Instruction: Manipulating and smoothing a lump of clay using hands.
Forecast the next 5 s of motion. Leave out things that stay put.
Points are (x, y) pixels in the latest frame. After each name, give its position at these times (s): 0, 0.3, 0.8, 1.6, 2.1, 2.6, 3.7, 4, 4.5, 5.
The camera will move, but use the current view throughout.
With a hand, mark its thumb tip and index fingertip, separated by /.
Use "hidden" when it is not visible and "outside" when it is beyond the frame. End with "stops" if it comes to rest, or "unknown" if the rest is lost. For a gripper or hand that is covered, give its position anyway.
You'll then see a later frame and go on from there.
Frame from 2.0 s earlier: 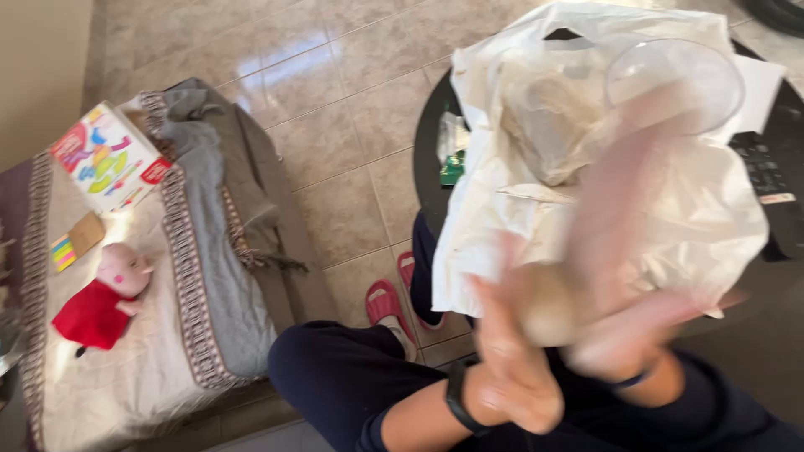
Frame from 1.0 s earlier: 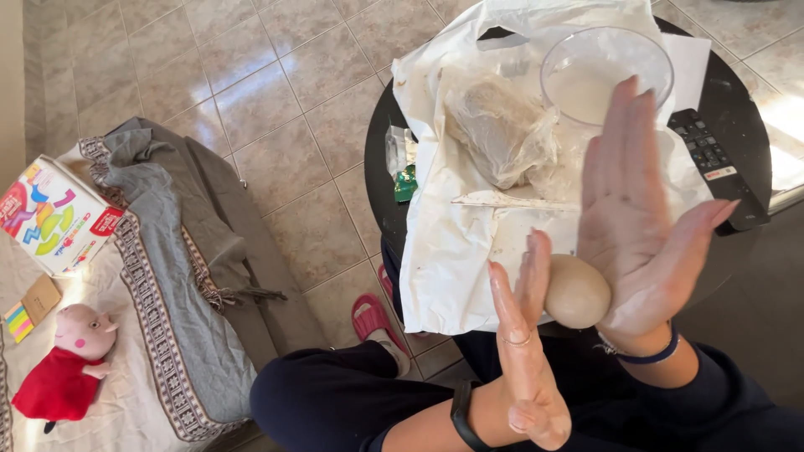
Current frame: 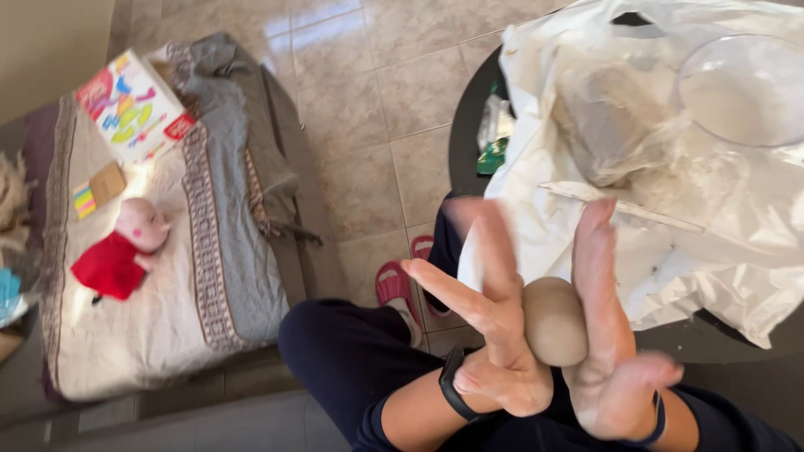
rounded lump of grey clay: (555, 321) (635, 304) (626, 277) (625, 232) (600, 242) (652, 268) (567, 291) (521, 283) (514, 286) (523, 301)
left hand: (491, 335)/(450, 250) (541, 392)/(492, 249) (672, 315)/(574, 205) (598, 292)/(579, 189) (588, 271)/(582, 202) (623, 314)/(614, 242) (499, 255)/(471, 189) (424, 277)/(419, 192) (429, 270)/(423, 194) (442, 264)/(452, 180)
right hand: (673, 379)/(586, 219) outside outside (592, 269)/(646, 206) (595, 278)/(620, 242) (784, 245)/(723, 147) (645, 326)/(634, 228) (502, 323)/(500, 220) (515, 300)/(497, 233) (557, 272)/(608, 186)

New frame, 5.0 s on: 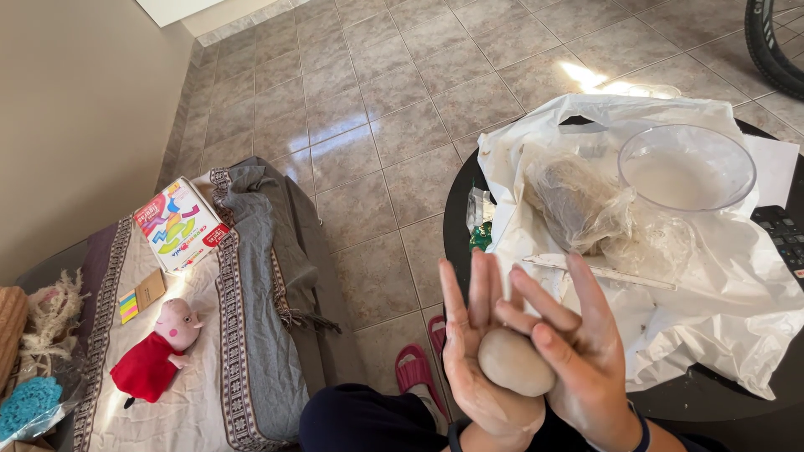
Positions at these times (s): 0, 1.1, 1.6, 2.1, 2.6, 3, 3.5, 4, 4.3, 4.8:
rounded lump of grey clay: (516, 362) (602, 343) (629, 354) (638, 335) (592, 355) (612, 353) (582, 352) (605, 356) (566, 325) (565, 327)
left hand: (443, 330)/(448, 260) (615, 365)/(594, 299) (617, 377)/(606, 307) (607, 366)/(594, 305) (603, 367)/(566, 288) (593, 359)/(554, 289) (568, 345)/(526, 277) (599, 379)/(547, 280) (562, 334)/(512, 252) (582, 348)/(517, 252)
right hand: (543, 334)/(573, 259) (629, 337)/(603, 315) (683, 347)/(631, 337) (700, 310)/(657, 324) (661, 352)/(585, 323) (680, 341)/(609, 329) (561, 357)/(554, 301) (688, 353)/(589, 311) (562, 381)/(549, 276) (545, 354)/(541, 287)

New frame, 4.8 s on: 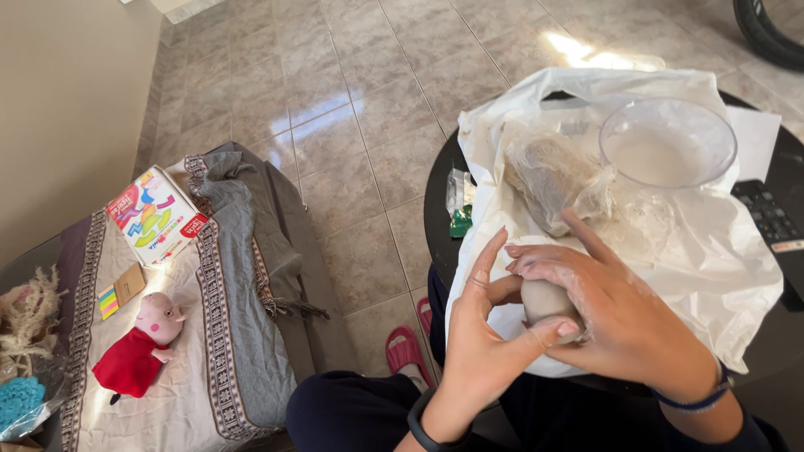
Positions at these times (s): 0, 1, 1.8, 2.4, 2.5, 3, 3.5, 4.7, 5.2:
rounded lump of grey clay: (550, 308) (549, 298) (569, 335) (540, 306) (538, 301) (575, 336) (555, 313) (601, 343) (613, 270)
left hand: (567, 329)/(500, 231) (555, 318)/(476, 242) (564, 353)/(535, 249) (553, 332)/(476, 227) (556, 328)/(478, 229) (552, 350)/(523, 235) (543, 328)/(486, 226) (550, 329)/(551, 259) (535, 324)/(447, 214)
right hand: (530, 336)/(525, 268) (521, 322)/(531, 252) (534, 354)/(543, 298) (515, 343)/(519, 256) (514, 329)/(511, 257) (536, 362)/(537, 305) (512, 370)/(539, 242) (562, 386)/(563, 284) (667, 299)/(564, 234)

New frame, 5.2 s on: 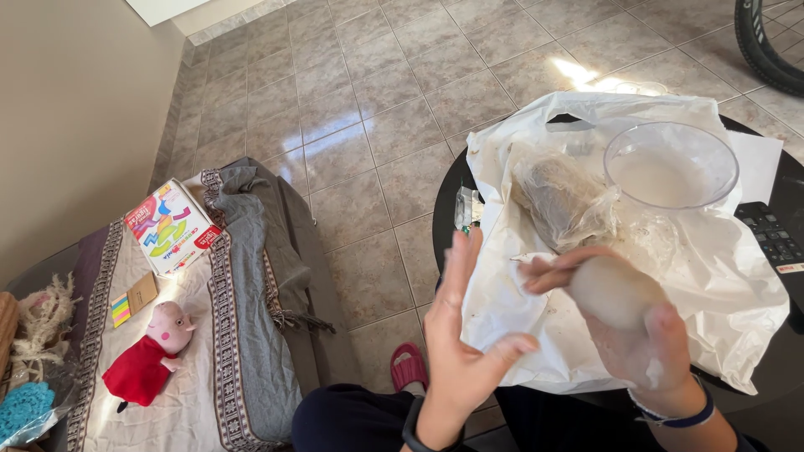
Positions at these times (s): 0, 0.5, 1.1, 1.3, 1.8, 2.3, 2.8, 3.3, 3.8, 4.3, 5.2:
rounded lump of grey clay: (617, 293) (566, 311) (509, 275) (531, 286) (536, 307) (531, 303) (529, 293) (551, 302) (537, 316) (539, 315) (528, 291)
left hand: (540, 342)/(458, 235) (570, 336)/(549, 270) (475, 274)/(516, 263) (490, 281)/(528, 282) (540, 328)/(511, 252) (523, 315)/(514, 262) (498, 300)/(501, 258) (471, 306)/(528, 260) (525, 324)/(525, 282) (523, 322)/(528, 279) (524, 322)/(514, 264)
right hand: (668, 321)/(570, 257) (606, 268)/(543, 269) (527, 324)/(561, 237) (515, 336)/(531, 243) (524, 338)/(545, 281) (528, 327)/(535, 279) (532, 355)/(531, 249) (526, 320)/(546, 263) (522, 336)/(516, 282) (529, 332)/(521, 288) (530, 332)/(518, 258)

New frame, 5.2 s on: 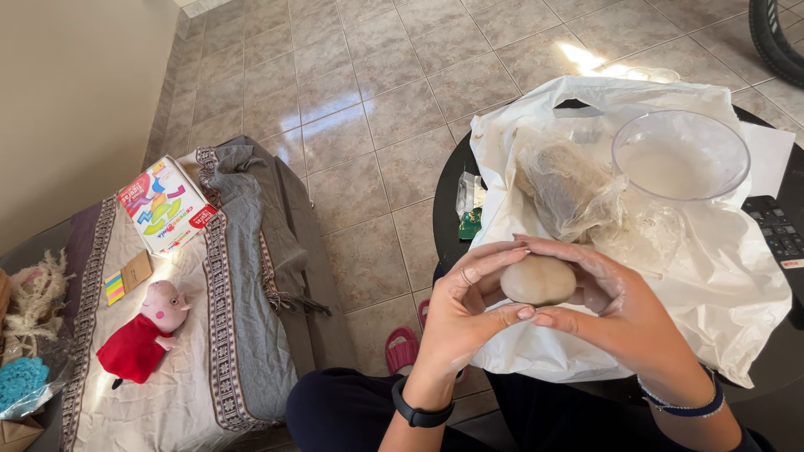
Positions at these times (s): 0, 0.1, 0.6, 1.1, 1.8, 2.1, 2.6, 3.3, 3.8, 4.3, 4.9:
rounded lump of grey clay: (538, 280) (540, 279) (553, 273) (552, 278) (558, 294) (559, 293) (553, 279) (553, 286) (554, 287) (546, 283) (544, 276)
left hand: (532, 312)/(524, 252) (532, 310)/(525, 251) (538, 310)/(518, 233) (534, 283)/(541, 247) (545, 316)/(546, 263) (549, 330)/(552, 270) (545, 316)/(532, 243) (543, 308)/(542, 256) (546, 321)/(543, 261) (545, 320)/(544, 266) (538, 297)/(527, 238)
right hand: (538, 321)/(528, 246) (541, 317)/(532, 251) (553, 301)/(551, 251) (553, 305)/(554, 271) (566, 299)/(571, 272) (568, 317)/(568, 232) (556, 302)/(545, 252) (558, 288)/(554, 245) (559, 284)/(568, 213) (558, 282)/(539, 249) (550, 302)/(546, 261)

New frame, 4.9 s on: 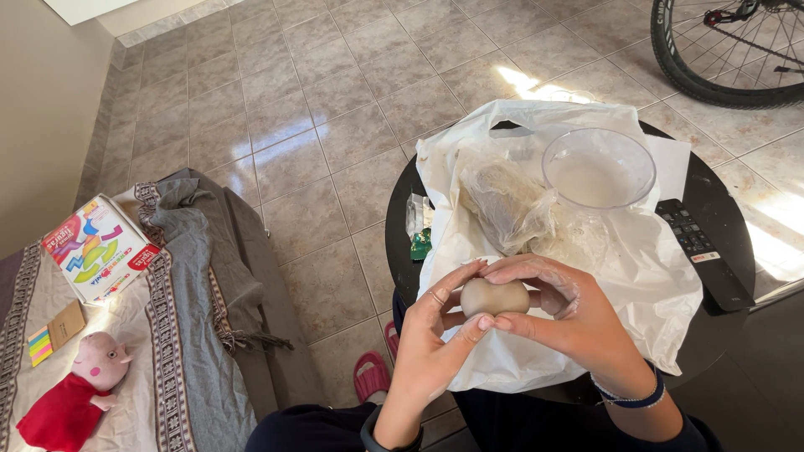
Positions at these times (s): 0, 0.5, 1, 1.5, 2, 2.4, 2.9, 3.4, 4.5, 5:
rounded lump of grey clay: (495, 298) (494, 300) (497, 300) (495, 300) (499, 302) (491, 315) (496, 316) (492, 319) (483, 303) (498, 313)
left hand: (491, 319)/(477, 262) (486, 312)/(485, 274) (485, 315)/(485, 271) (484, 317)/(484, 273) (487, 320)/(486, 272) (462, 304)/(487, 286) (482, 326)/(493, 286) (483, 350)/(459, 262) (481, 320)/(481, 277) (489, 343)/(484, 282)
right hand: (502, 322)/(496, 282) (498, 329)/(495, 291) (500, 326)/(496, 296) (500, 327)/(496, 297) (505, 323)/(501, 302) (495, 338)/(501, 325) (497, 342)/(501, 316) (496, 352)/(480, 297) (499, 323)/(489, 307) (501, 334)/(507, 249)

